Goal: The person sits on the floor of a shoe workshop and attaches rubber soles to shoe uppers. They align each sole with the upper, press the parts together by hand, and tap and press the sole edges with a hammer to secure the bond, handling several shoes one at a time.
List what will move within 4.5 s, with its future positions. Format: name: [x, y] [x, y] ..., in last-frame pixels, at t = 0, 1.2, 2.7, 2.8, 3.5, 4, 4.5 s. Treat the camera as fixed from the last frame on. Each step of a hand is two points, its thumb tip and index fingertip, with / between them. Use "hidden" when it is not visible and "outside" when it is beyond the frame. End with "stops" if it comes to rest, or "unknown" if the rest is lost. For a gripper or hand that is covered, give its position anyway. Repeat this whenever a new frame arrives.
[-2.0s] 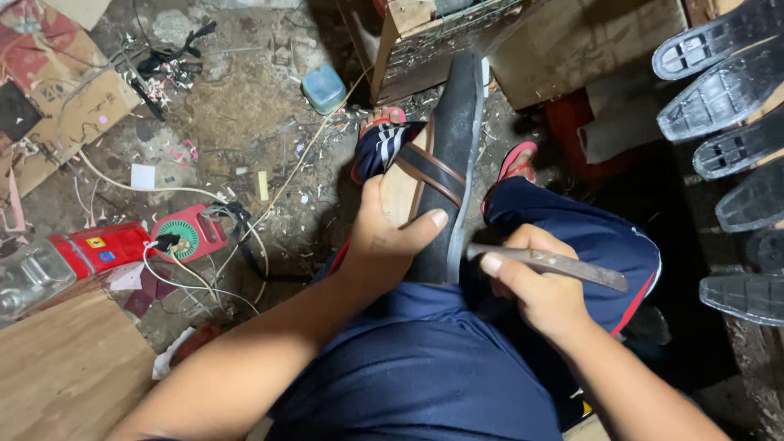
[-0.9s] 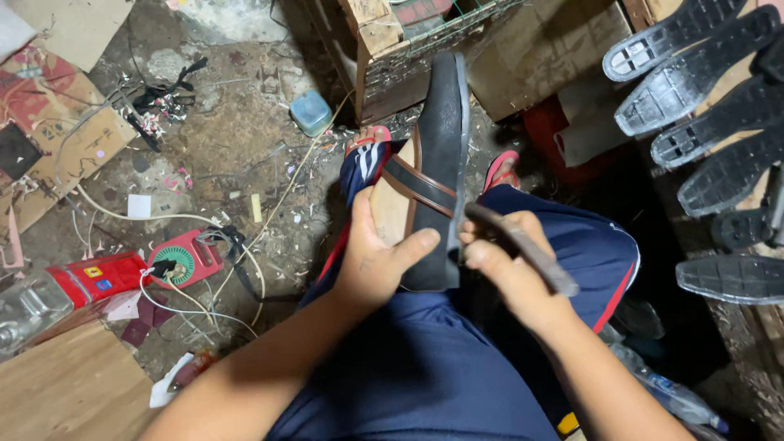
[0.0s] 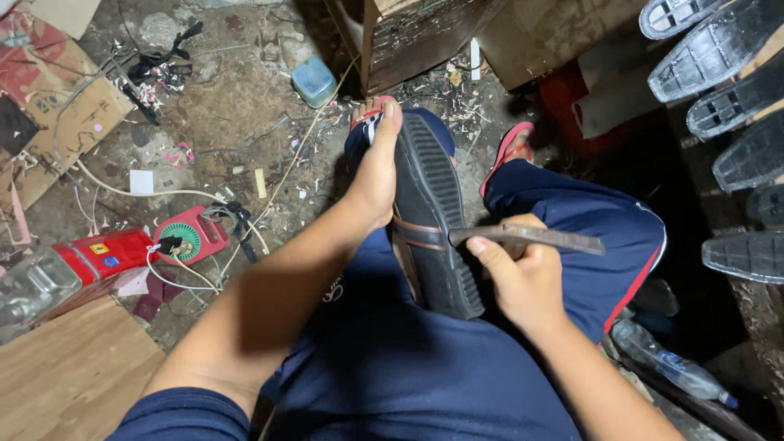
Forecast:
black shoe with brown-trimmed strap: [429, 214] [444, 219] [442, 224] [441, 228] [432, 222] [433, 228] [439, 225]
cobbler's hammer with wooden handle: [521, 235] [541, 199] [535, 150] [536, 177] [521, 235] [523, 222] [543, 195]
left hand: [388, 106]/[431, 134] [442, 93]/[460, 132] [432, 131]/[438, 133] [430, 133]/[438, 139] [430, 113]/[433, 125] [425, 124]/[435, 149] [436, 119]/[438, 138]
right hand: [475, 239]/[493, 238] [491, 198]/[510, 201] [477, 166]/[499, 169] [482, 189]/[502, 192] [464, 229]/[499, 230] [472, 255]/[494, 249] [491, 215]/[507, 211]

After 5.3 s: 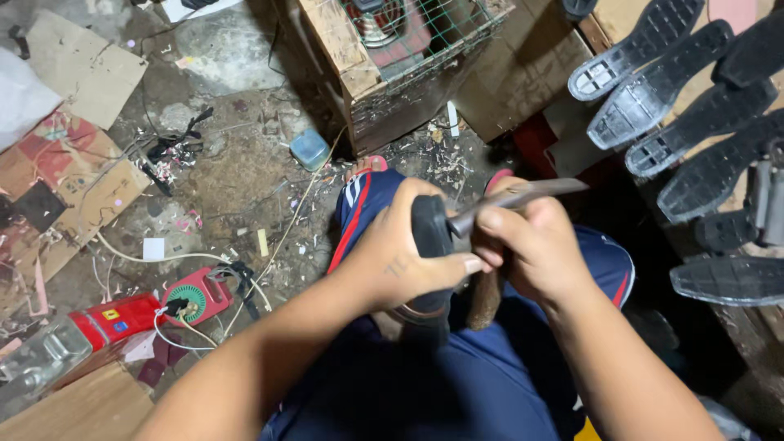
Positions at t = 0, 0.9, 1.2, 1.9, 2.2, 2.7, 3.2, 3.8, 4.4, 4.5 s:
black shoe with brown-trimmed strap: [429, 257] [432, 267] [424, 267] [468, 287] [475, 290] [474, 292] [461, 286] [457, 284] [453, 287] [450, 286]
cobbler's hammer with wooden handle: [508, 200] [580, 314] [582, 310] [621, 342] [609, 339] [605, 346] [564, 302] [582, 342] [549, 288] [555, 293]
left hand: [468, 268]/[439, 205] [485, 305]/[494, 254] [475, 316]/[486, 266] [496, 351]/[523, 285] [511, 349]/[521, 301] [510, 351]/[521, 305] [499, 347]/[510, 301] [489, 344]/[510, 282] [458, 290]/[465, 248] [435, 237]/[420, 203]
right hand: [488, 208]/[490, 210] [531, 312]/[561, 302] [513, 323]/[550, 309] [571, 345]/[585, 348] [572, 339]/[585, 347] [552, 345]/[570, 348] [518, 317]/[536, 315] [528, 343]/[548, 347] [497, 302]/[516, 304] [501, 310]/[517, 310]

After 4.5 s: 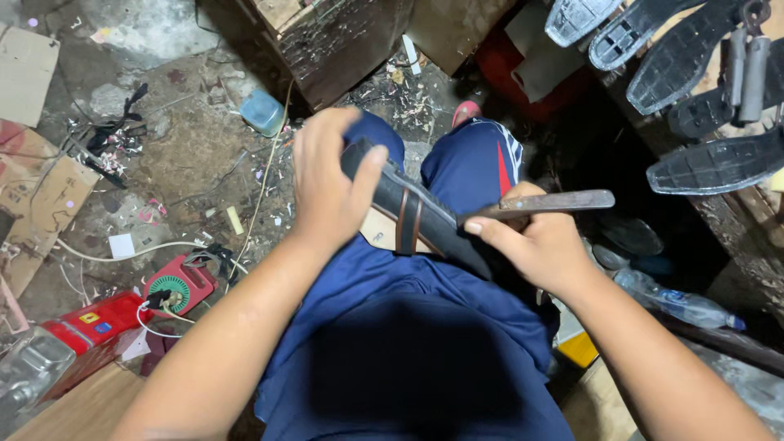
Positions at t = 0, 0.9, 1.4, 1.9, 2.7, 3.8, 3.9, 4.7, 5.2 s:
black shoe with brown-trimmed strap: [414, 214] [407, 197] [408, 187] [436, 166] [439, 164] [443, 170] [440, 169] stops
cobbler's hammer with wooden handle: [527, 205] [469, 153] [529, 188] [735, 176] [771, 297] [583, 199] outside [707, 251] [598, 177]
left hand: [390, 164]/[366, 128] [381, 133]/[368, 130] [359, 146]/[340, 128] [379, 155]/[361, 135] [380, 147]/[364, 134] [434, 170]/[448, 148] [433, 175]/[448, 151] [428, 195]/[445, 156] [425, 193]/[446, 153]
right hand: [474, 233]/[491, 230] [418, 177]/[441, 172] [472, 211]/[476, 198] [516, 250]/[526, 224] [509, 264]/[525, 238] [551, 290]/[566, 272] [625, 327]/[628, 298] [586, 265]/[585, 265] [566, 275]/[570, 275]

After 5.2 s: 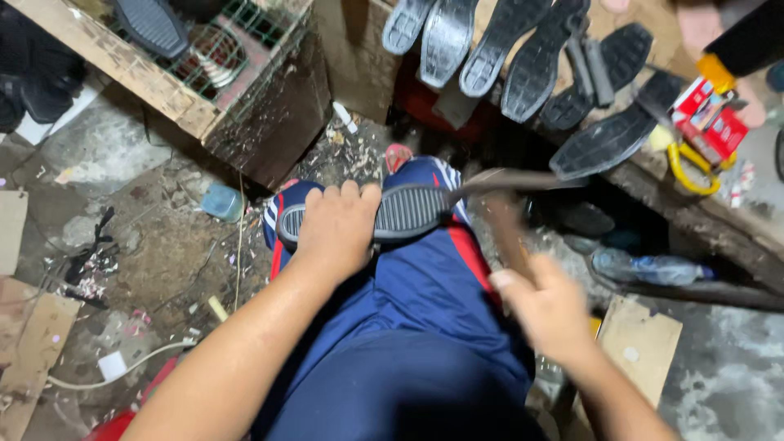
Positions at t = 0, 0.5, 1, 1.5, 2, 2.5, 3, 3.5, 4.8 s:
black shoe with brown-trimmed strap: [365, 217] [363, 219] [371, 221] [367, 214] [363, 215] [319, 252] [328, 274] stops
cobbler's hammer with wooden handle: [505, 184] [577, 220] [513, 153] [624, 298] [366, 205] [480, 238] [391, 217] [350, 207] [409, 238]
left hand: [362, 239]/[367, 200] [369, 250]/[365, 204] [311, 225]/[305, 212] [307, 215]/[299, 207] [288, 209]/[300, 199] [281, 216]/[278, 187] [299, 213]/[306, 215] [310, 215]/[312, 205] [310, 215]/[316, 211]
right hand: [506, 276]/[514, 275] [480, 261]/[497, 255] [487, 260]/[473, 249] [422, 277]/[429, 269] [386, 279]/[397, 256] [442, 256]/[436, 248] [370, 235]/[382, 246] [352, 248]/[376, 233] [378, 271]/[392, 266]

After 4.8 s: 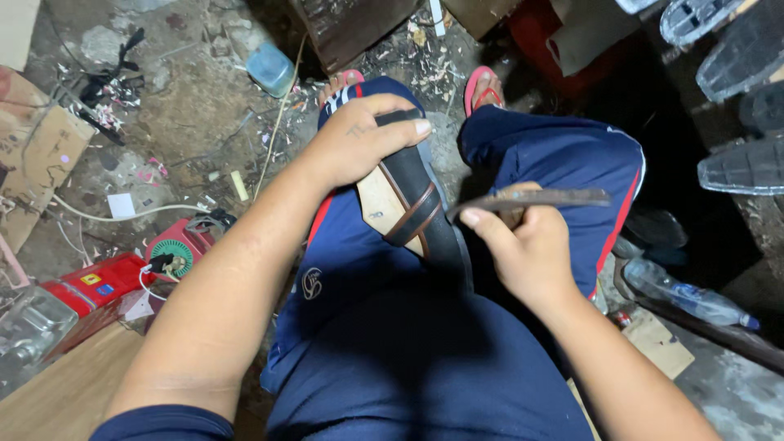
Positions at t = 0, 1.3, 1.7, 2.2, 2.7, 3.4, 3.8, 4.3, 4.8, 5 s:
black shoe with brown-trimmed strap: [414, 202] [412, 167] [433, 189] [416, 196] [368, 228] [370, 112] [378, 110] [378, 103] [389, 125] [371, 192]
cobbler's hammer with wooden handle: [524, 198] [625, 195] [615, 279] [597, 282] [538, 282] [510, 200] [499, 177] [470, 128] [475, 209] [447, 251]
left hand: [420, 129]/[420, 125] [441, 223]/[431, 113] [466, 235]/[472, 122] [455, 254]/[460, 167] [327, 248]/[348, 224] [378, 154]/[335, 106] [385, 165]/[335, 104] [390, 169]/[334, 101] [376, 177]/[343, 108] [342, 98]/[341, 75]
right hand: [472, 222]/[487, 222] [529, 206]/[572, 187] [507, 242]/[571, 227] [493, 270]/[542, 257] [454, 303]/[499, 290] [441, 212]/[469, 213] [438, 194]/[467, 193] [424, 147]/[442, 158] [432, 231]/[464, 200] [439, 252]/[459, 231]

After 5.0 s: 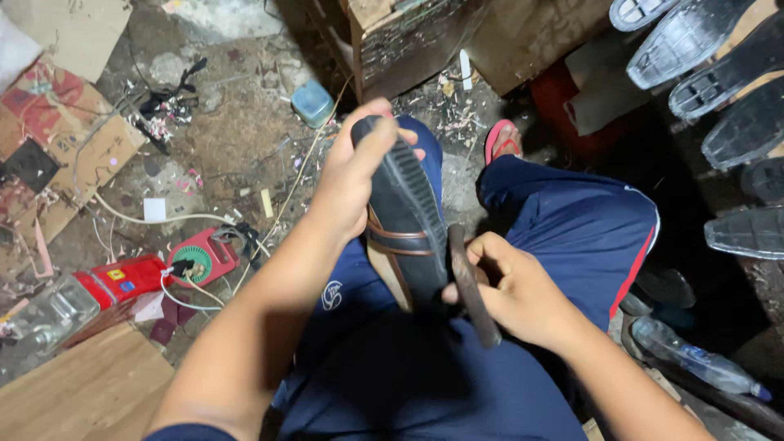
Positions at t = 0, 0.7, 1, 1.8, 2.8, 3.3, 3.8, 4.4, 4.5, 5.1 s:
black shoe with brown-trimmed strap: [404, 220] [412, 217] [415, 219] [419, 213] [433, 219] [457, 190] [459, 233] [479, 210] [471, 205] [472, 202]
cobbler's hammer with wooden handle: [468, 282] [492, 213] [504, 213] [497, 187] [505, 107] [626, 262] [635, 247] [635, 274] [621, 270] [590, 225]
left hand: [392, 137]/[391, 118] [417, 141]/[405, 137] [420, 139]/[412, 135] [394, 105]/[412, 122] [449, 158]/[433, 129] [505, 239]/[522, 144] [523, 296]/[537, 214] [523, 277]/[537, 220] [517, 273]/[532, 220] [520, 270]/[535, 220]
right hand: [461, 282]/[480, 264] [458, 235]/[474, 229] [463, 232]/[479, 227] [458, 195]/[478, 190] [463, 119]/[470, 134] [568, 239]/[603, 232] [562, 276]/[589, 259] [573, 286]/[596, 283] [569, 278]/[591, 275] [538, 244]/[564, 238]

